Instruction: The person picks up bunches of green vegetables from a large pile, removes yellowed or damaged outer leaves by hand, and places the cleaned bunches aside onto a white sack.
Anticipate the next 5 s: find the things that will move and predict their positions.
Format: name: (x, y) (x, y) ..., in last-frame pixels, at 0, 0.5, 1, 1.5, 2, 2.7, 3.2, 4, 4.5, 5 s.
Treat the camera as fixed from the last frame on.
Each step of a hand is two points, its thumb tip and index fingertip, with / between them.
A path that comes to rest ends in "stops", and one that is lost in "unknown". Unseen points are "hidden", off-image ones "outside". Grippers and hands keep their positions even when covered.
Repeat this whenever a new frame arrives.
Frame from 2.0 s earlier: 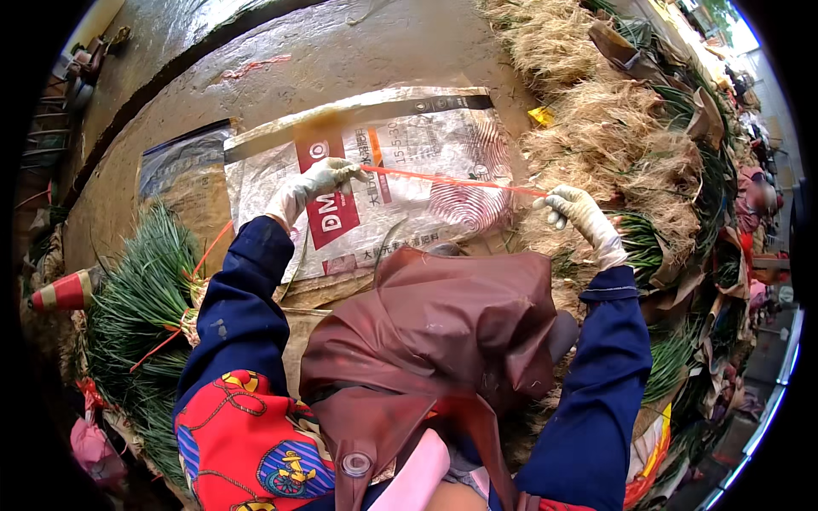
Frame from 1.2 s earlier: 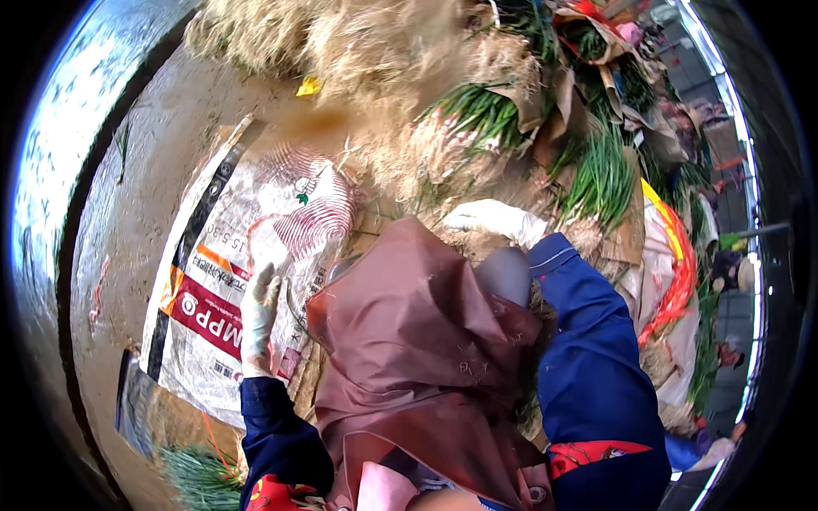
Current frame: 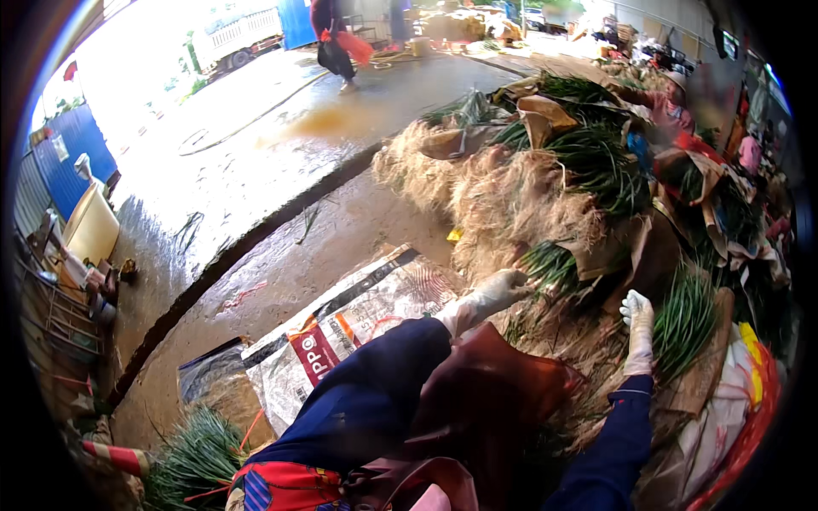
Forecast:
large bundle of green onions in a brown sack: (578, 166) (567, 177) (593, 194) (654, 282) (646, 300) (637, 289) (658, 293) (650, 301) stops
small bunch of green onions: hidden hidden hidden hidden hidden hidden (614, 289) (588, 309) (571, 346) (567, 362)
left hand: (529, 294)/(524, 279) (509, 145)/(506, 146) (555, 143)/(550, 146) (599, 226)/(600, 224) (560, 261)/(564, 266) (644, 383)/(656, 349) (592, 322)/(588, 317) (567, 333)/(573, 335) (552, 375)/(561, 390) (554, 392)/(558, 402)
right hand: (631, 292)/(630, 290) (636, 237)/(627, 236) (646, 220)/(641, 224) (722, 322)/(711, 324) (671, 350)/(683, 343) (640, 320)/(659, 301) (681, 328)/(694, 312) (603, 318)/(598, 324) (569, 361)/(560, 361) (586, 363)/(570, 370)

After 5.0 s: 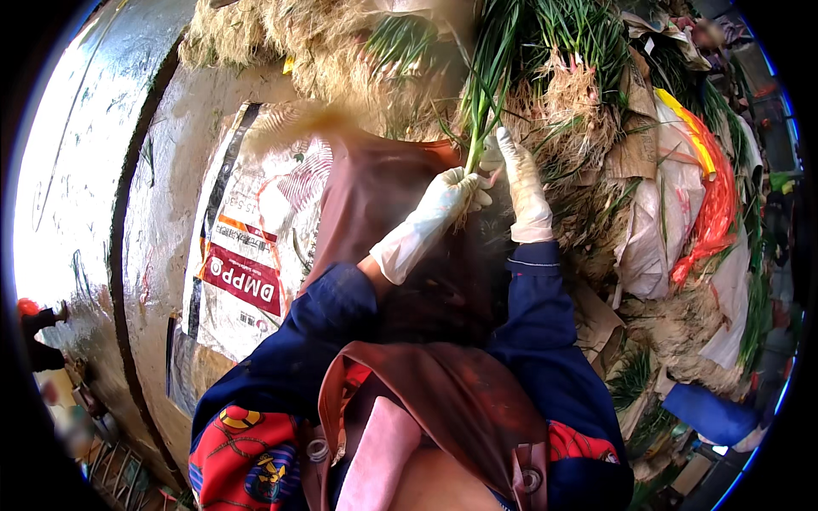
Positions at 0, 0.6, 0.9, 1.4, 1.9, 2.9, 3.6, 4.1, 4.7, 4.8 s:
small bunch of green onions: (478, 134) (462, 113) (398, 41) (396, 94) (450, 121) (451, 128) (453, 138) (380, 81) (383, 85) (388, 84)
left hand: (479, 173)/(488, 183) (442, 146)/(466, 168) (407, 56)/(439, 44) (434, 106)/(452, 109) (458, 140)/(473, 143) (459, 150)/(466, 155) (461, 164)/(481, 171) (394, 96)/(414, 89) (396, 104)/(415, 97) (398, 102)/(422, 99)
right hand: (502, 129)/(486, 143) (575, 180)/(572, 184) (573, 241)/(583, 235) (480, 116)/(491, 114) (498, 109)/(461, 110) (465, 128)/(457, 130) (465, 132)/(460, 141) (488, 139)/(486, 156) (575, 30)/(562, 35) (602, 66)/(596, 67)

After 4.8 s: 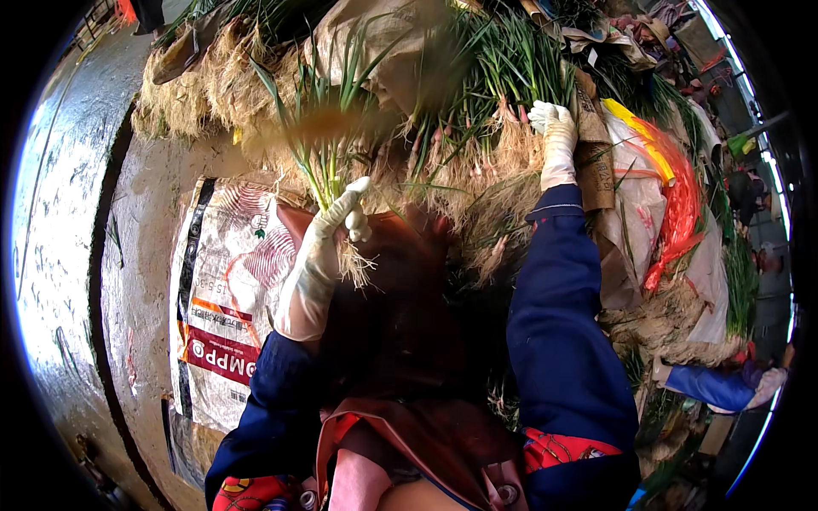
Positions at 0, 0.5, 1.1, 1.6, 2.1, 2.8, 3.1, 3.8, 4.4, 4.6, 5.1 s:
small bunch of green onions: (330, 172) (361, 185) (410, 208) (360, 158) (376, 167) (415, 155) (416, 177) (414, 194) (412, 197) (375, 155) (408, 152)
left hand: (343, 191)/(366, 182) (391, 206)/(404, 201) (443, 239)/(440, 240) (373, 183)/(404, 165) (407, 183)/(419, 179) (450, 176)/(451, 181) (448, 207)/(450, 199) (437, 218)/(452, 218) (433, 229)/(444, 230) (392, 183)/(409, 174) (445, 171)/(454, 169)
right hand: (545, 100)/(538, 101) (512, 144)/(521, 153) (442, 215)/(436, 222) (488, 170)/(486, 168) (493, 114)/(509, 107) (477, 163)/(479, 152) (445, 179)/(439, 182) (450, 190)/(438, 192) (461, 194)/(456, 202) (472, 231)/(481, 217) (512, 156)/(524, 149)

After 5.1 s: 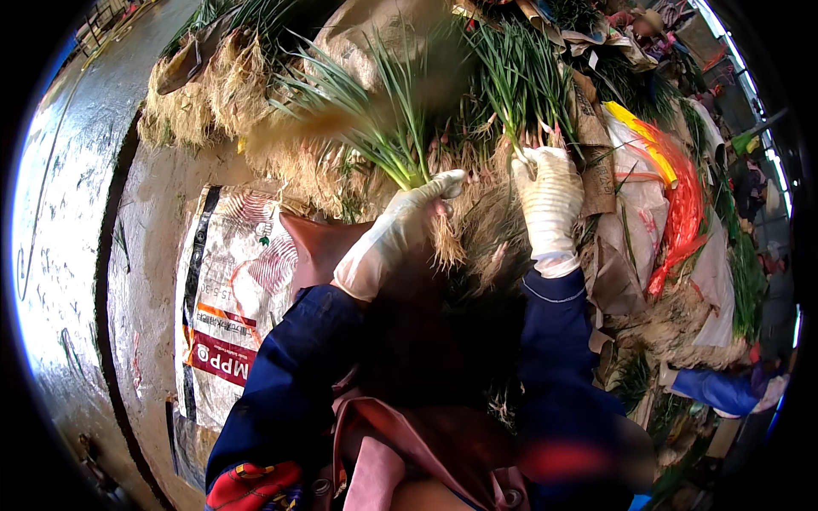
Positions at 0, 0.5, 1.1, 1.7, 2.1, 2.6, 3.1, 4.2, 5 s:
small bunch of green onions: (409, 160) (426, 169) (420, 192) (399, 184) (389, 189) (390, 189) (392, 182) (389, 168) (406, 181)
left hand: (446, 179)/(455, 176) (456, 191)/(465, 189) (444, 224)/(459, 219) (415, 219)/(423, 220) (410, 212)/(421, 213) (411, 215)/(422, 214) (418, 213)/(426, 214) (424, 190)/(435, 187) (432, 202)/(440, 204)
right hand: (513, 163)/(525, 155) (497, 181)/(510, 162) (465, 179)/(453, 194) (474, 159)/(488, 166) (520, 157)/(514, 162) (475, 165)/(494, 154) (537, 153)/(520, 142) (500, 110)/(516, 118) (454, 175)/(437, 177)

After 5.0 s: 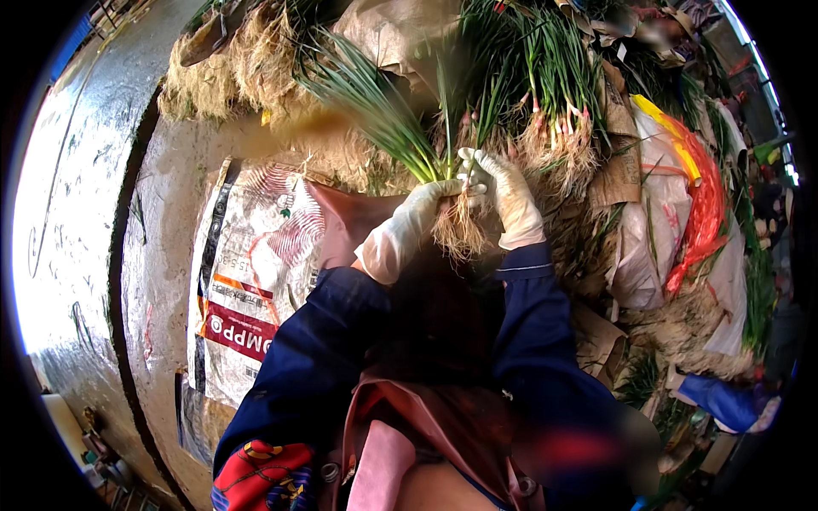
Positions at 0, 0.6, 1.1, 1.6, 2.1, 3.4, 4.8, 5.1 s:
small bunch of green onions: (432, 156) (424, 157) (433, 151) (437, 158) (432, 153) (447, 164) (448, 167) (450, 170)
left hand: (458, 179)/(466, 181) (453, 180)/(462, 175) (464, 171)/(471, 170) (456, 182)/(465, 186) (450, 175)/(466, 180) (466, 199)/(471, 193) (479, 199)/(484, 197) (477, 204)/(480, 203)
right hand: (481, 152)/(463, 154) (518, 189)/(518, 188) (479, 159)/(484, 161) (488, 134)/(486, 135) (481, 144)/(468, 147) (485, 193)/(489, 190) (498, 208)/(501, 200) (496, 195)/(496, 154)

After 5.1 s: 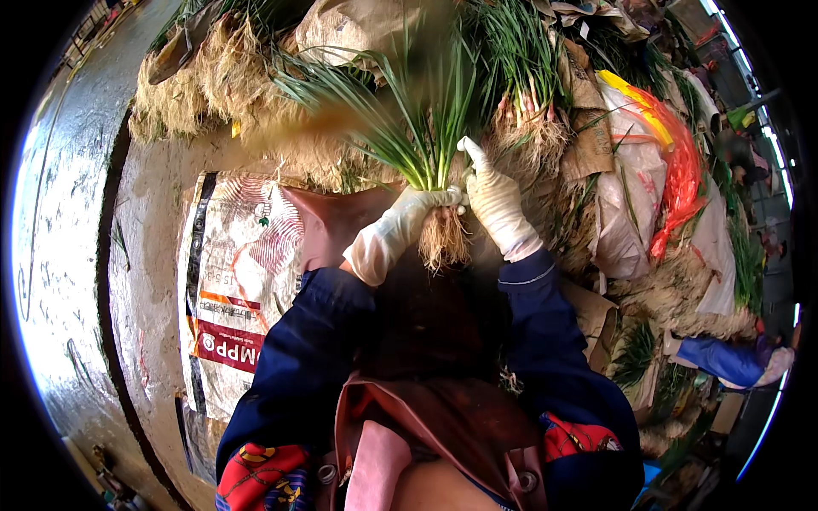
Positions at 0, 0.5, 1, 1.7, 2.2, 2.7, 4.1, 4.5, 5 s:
small bunch of green onions: (427, 160) (417, 158) (427, 154) (431, 173) (432, 163) (423, 161) (434, 171) (408, 161) (413, 166)
left hand: (456, 190)/(459, 189) (437, 191)/(450, 180) (448, 186)/(459, 180) (448, 209)/(455, 206) (451, 197)/(466, 176) (447, 189)/(458, 170) (450, 201)/(465, 202) (422, 185)/(437, 186) (439, 189)/(450, 205)
right hand: (474, 180)/(471, 140) (559, 124)/(563, 124) (543, 111)/(552, 116) (467, 181)/(467, 181) (528, 135)/(526, 131) (530, 116)/(540, 116) (487, 174)/(480, 172) (473, 164)/(486, 164) (452, 166)/(448, 162)

